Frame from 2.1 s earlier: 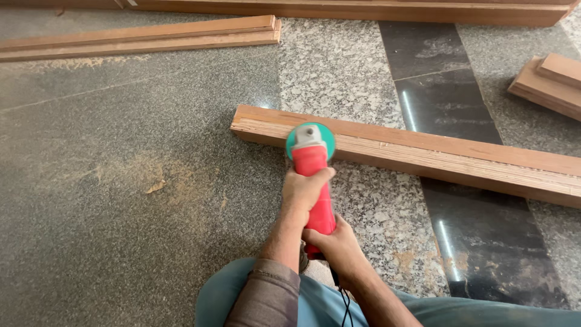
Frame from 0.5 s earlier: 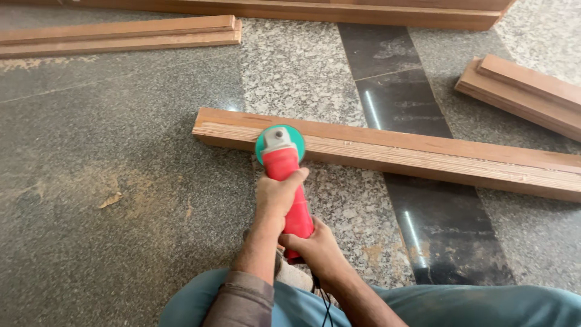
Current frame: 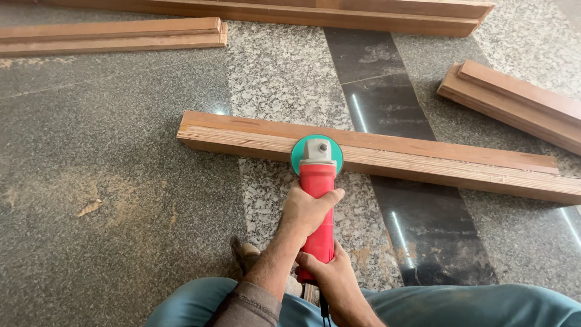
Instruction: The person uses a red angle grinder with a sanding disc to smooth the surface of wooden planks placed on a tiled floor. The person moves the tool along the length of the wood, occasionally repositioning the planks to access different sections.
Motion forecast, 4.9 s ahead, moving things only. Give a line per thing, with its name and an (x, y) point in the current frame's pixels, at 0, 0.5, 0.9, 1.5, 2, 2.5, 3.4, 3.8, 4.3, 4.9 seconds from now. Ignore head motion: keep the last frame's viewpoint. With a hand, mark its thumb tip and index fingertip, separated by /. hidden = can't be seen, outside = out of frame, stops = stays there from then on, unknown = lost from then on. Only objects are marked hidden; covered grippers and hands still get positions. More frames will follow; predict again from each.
red angle grinder with green sanding disc: (317, 198) (308, 193) (319, 194) (309, 198) (291, 194) (320, 199) (320, 206) (364, 216) (351, 214) (359, 219)
left hand: (341, 193)/(315, 185) (333, 188)/(314, 185) (341, 188)/(322, 186) (330, 192)/(311, 184) (310, 185)/(293, 186) (342, 194)/(325, 195) (346, 197)/(329, 195) (389, 213)/(360, 201) (375, 210)/(353, 202) (387, 213)/(361, 204)
right hand: (299, 252)/(305, 243) (294, 253)/(302, 240) (310, 242)/(307, 238) (297, 247)/(295, 243) (284, 243)/(285, 236) (313, 249)/(312, 241) (322, 258)/(322, 247) (354, 267)/(350, 260) (345, 267)/(342, 260) (357, 274)/(353, 264)

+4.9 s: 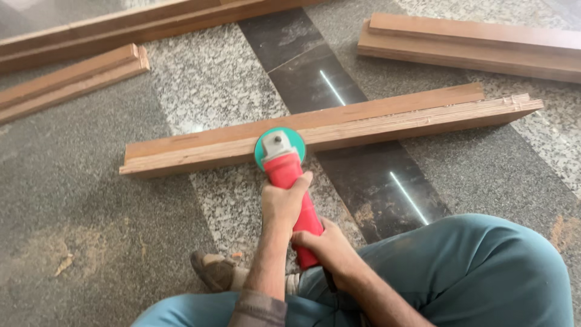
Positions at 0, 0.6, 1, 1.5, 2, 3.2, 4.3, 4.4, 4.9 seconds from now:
red angle grinder with green sanding disc: (289, 187) (317, 180) (324, 176) (289, 181) (346, 174) (410, 151) (377, 166) (389, 165) (330, 178)
left hand: (311, 174)/(293, 173) (338, 169)/(317, 172) (343, 167)/(324, 167) (306, 163)/(285, 168) (369, 160)/(341, 161) (437, 146)/(394, 139) (403, 159)/(368, 157) (415, 160)/(378, 157) (352, 167)/(331, 164)
right hand: (295, 236)/(295, 229) (318, 226)/(317, 221) (319, 217)/(316, 215) (297, 221)/(296, 223) (348, 218)/(346, 216) (393, 186)/(389, 184) (367, 214)/(366, 205) (375, 210)/(374, 205) (333, 234)/(333, 219)

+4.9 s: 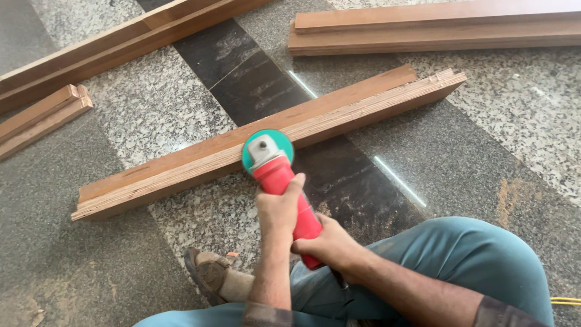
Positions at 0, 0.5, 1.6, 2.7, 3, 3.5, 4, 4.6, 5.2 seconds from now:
red angle grinder with green sanding disc: (282, 189) (322, 171) (309, 170) (324, 160) (345, 155) (332, 167) (305, 178) (304, 181) (318, 169)
left hand: (301, 175)/(284, 174) (341, 164)/(314, 165) (330, 160)/(321, 159) (344, 155)/(331, 153) (364, 152)/(348, 150) (353, 165)/(339, 159) (323, 172)/(313, 170) (326, 173)/(316, 172) (338, 164)/(324, 159)
right hand: (293, 245)/(294, 228) (314, 223)/(317, 216) (310, 226)/(316, 213) (315, 211)/(322, 203) (329, 203)/(334, 197) (319, 219)/(325, 211) (300, 233)/(309, 221) (303, 237)/(311, 226) (308, 218)/(315, 209)

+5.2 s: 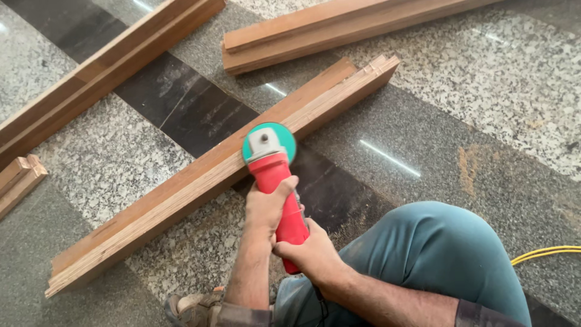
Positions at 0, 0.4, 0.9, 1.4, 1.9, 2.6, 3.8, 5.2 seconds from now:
red angle grinder with green sanding disc: (276, 188) (295, 179) (302, 170) (304, 168) (319, 104) (395, 118) (390, 121) (385, 111)
left hand: (294, 179)/(283, 175) (311, 175)/(299, 171) (320, 164)/(305, 162) (326, 159)/(313, 157) (337, 84)/(320, 86) (417, 97)/(388, 105) (408, 98)/(400, 106) (406, 91)/(393, 99)
right hand: (275, 242)/(285, 229) (286, 237)/(296, 226) (290, 223)/(297, 215) (293, 220)/(300, 210) (356, 114)/(339, 146) (421, 119)/(402, 155) (413, 130)/(403, 164) (405, 123)/(389, 153)

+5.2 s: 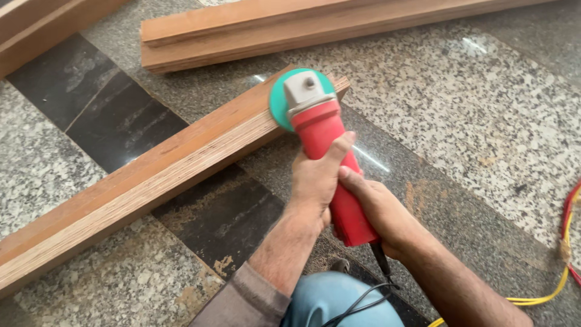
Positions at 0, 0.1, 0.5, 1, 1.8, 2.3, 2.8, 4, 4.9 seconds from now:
red angle grinder with green sanding disc: (327, 151) (323, 151) (328, 146) (333, 143) (366, 160) (300, 158) (341, 139) (341, 130) (326, 145)
left hand: (349, 136)/(338, 136) (343, 137)/(335, 137) (349, 138)/(340, 134) (359, 137)/(347, 134) (393, 150)/(378, 144) (316, 138)/(313, 139) (359, 119)/(350, 120) (364, 108)/(358, 115) (346, 125)/(341, 130)
right hand: (347, 168)/(328, 196) (345, 169)/(326, 198) (348, 170)/(328, 196) (360, 171)/(332, 194) (391, 181)/(364, 206) (325, 168)/(317, 196) (365, 149)/(349, 177) (363, 140)/(344, 166) (349, 159)/(333, 187)

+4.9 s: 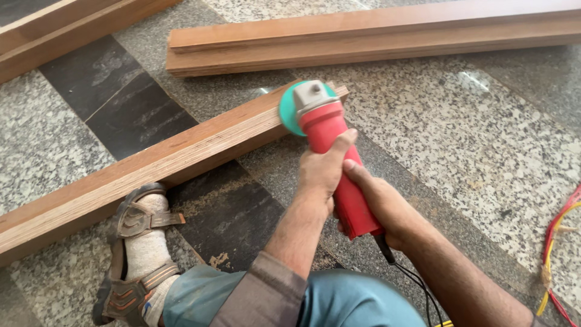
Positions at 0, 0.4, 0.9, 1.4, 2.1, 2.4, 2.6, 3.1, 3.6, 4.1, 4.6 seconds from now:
red angle grinder with green sanding disc: (331, 152) (340, 150) (335, 149) (286, 178) (260, 179) (186, 207) (145, 224) (52, 266) outside outside outside
left hand: (351, 134)/(345, 140) (360, 130)/(354, 138) (353, 131)/(347, 137) (300, 161)/(300, 167) (268, 159)/(273, 165) (186, 192)/(198, 190) (136, 210)/(152, 203) (29, 252)/(61, 240) outside outside outside
right hand: (351, 165)/(334, 192) (358, 160)/(337, 188) (353, 160)/(333, 189) (305, 189)/(294, 217) (276, 189)/(268, 217) (202, 217)/(210, 241) (164, 231)/(175, 254) (69, 269)/(106, 286) (30, 292)/(57, 296) outside outside/(15, 222)

